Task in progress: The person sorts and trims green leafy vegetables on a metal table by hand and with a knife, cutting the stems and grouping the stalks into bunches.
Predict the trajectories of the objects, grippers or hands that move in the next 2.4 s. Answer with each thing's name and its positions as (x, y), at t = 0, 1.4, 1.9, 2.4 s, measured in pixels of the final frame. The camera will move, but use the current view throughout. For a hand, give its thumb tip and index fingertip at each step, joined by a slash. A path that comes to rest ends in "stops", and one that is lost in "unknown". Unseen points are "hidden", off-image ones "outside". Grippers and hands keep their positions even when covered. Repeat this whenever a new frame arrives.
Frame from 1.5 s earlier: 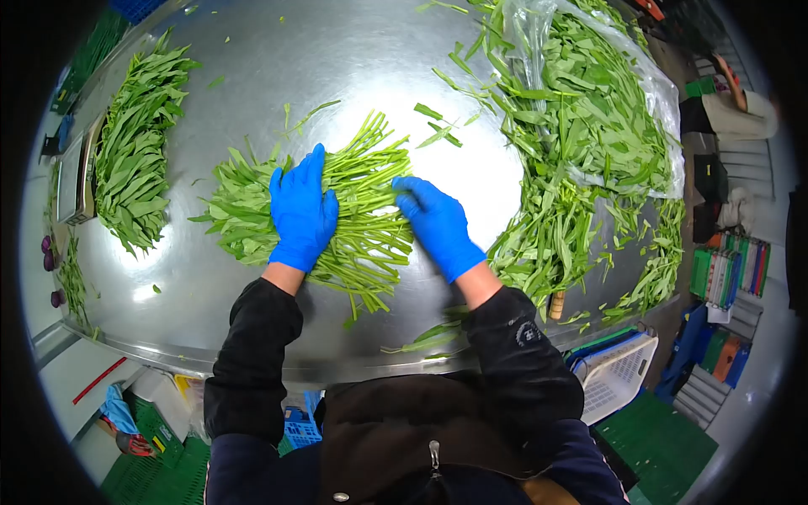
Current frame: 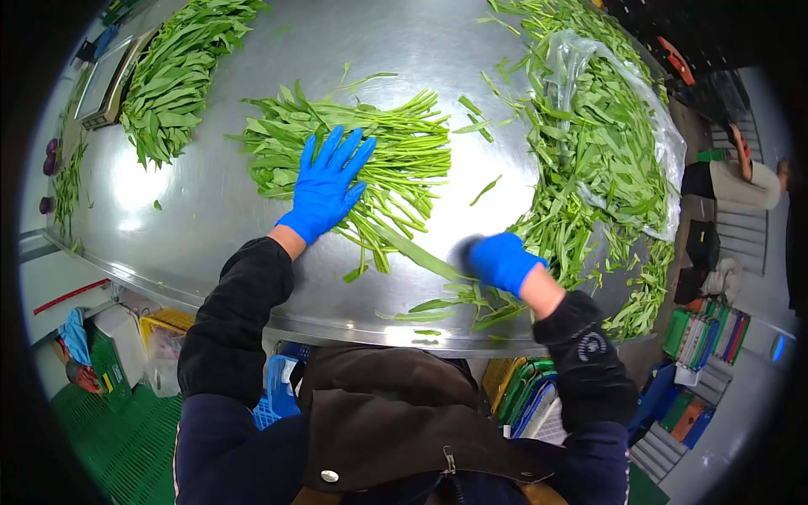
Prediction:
bunch of leafy green stalks: (343, 162) (340, 149) (336, 165) (380, 206)
loose green stalk with long leaves: (436, 264) (466, 290) stops
left hand: (363, 184)/(372, 142) (347, 244)/(344, 199) (365, 227)/(373, 212) (357, 285)/(362, 266)
right hand: (483, 265)/(484, 265) (444, 177)/(447, 166) (384, 173)/(402, 192) (388, 298)/(404, 264)

